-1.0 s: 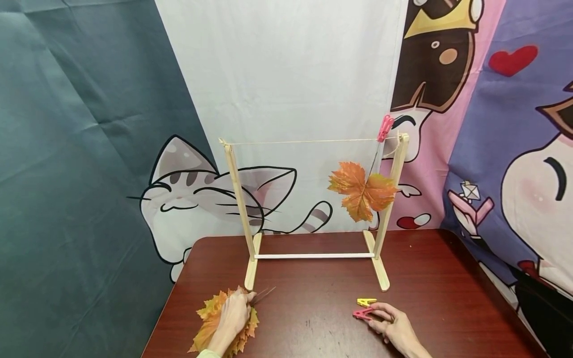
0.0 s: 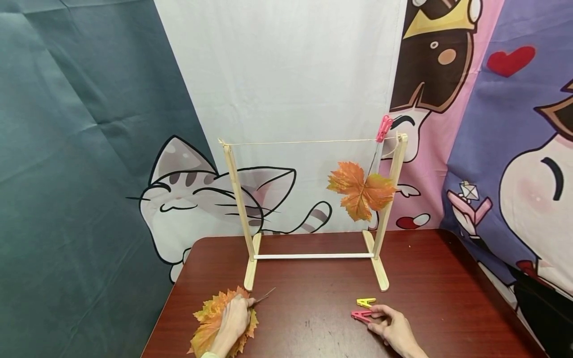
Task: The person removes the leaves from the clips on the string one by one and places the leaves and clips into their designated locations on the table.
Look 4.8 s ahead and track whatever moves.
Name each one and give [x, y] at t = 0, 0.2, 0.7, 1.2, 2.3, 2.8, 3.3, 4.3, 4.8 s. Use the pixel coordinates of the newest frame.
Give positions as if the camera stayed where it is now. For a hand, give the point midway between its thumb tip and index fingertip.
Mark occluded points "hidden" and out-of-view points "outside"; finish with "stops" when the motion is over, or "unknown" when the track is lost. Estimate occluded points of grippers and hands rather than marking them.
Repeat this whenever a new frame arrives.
left hand: [250, 309] [250, 310] [249, 310] [270, 284] [331, 196] [344, 181] [353, 171] [368, 165] [373, 162]
right hand: [370, 322] [370, 324] [370, 324] [374, 291] [396, 187] [406, 153] [406, 133] [394, 120] [391, 119]

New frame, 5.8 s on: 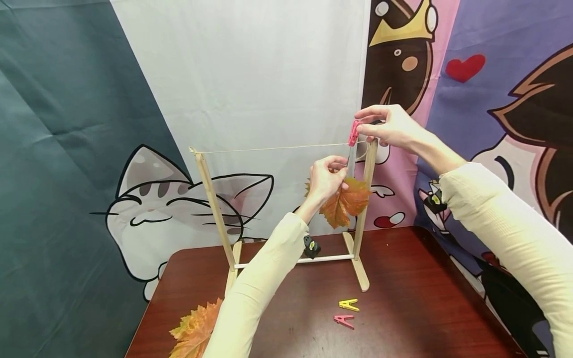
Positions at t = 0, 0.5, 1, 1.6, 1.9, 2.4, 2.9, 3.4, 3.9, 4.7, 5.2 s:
orange maple leaf: [346, 200] [347, 201] [347, 201] [348, 202] [348, 203] [346, 206] [336, 208] [323, 213] [309, 221] [288, 235] [271, 249]
pink clothespin: [354, 132] [354, 133] [354, 132] [357, 130] [358, 128] [360, 126] [358, 127] [358, 131] [362, 139] [368, 160] [370, 175]
left hand: [349, 166] [349, 165] [349, 164] [350, 163] [350, 164] [346, 165] [336, 168] [325, 173] [312, 179] [290, 194] [276, 204]
right hand: [356, 122] [356, 123] [357, 123] [360, 120] [362, 117] [361, 114] [365, 122] [368, 128] [373, 138] [380, 159] [382, 175]

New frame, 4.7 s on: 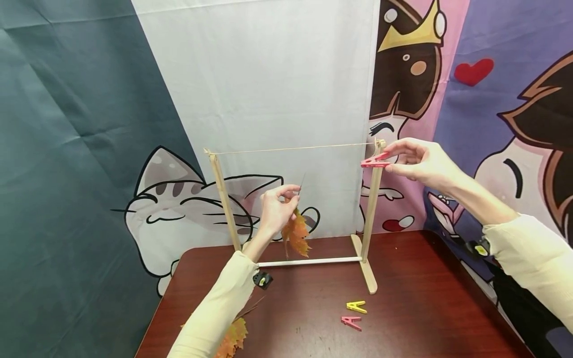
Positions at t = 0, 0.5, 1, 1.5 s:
orange maple leaf: [296, 232] [280, 245] [270, 259] [257, 274]
pink clothespin: [375, 161] [378, 176] [383, 191] [384, 210]
left hand: [299, 193] [286, 203] [276, 217] [265, 233]
right hand: [387, 160] [389, 176] [393, 192] [394, 213]

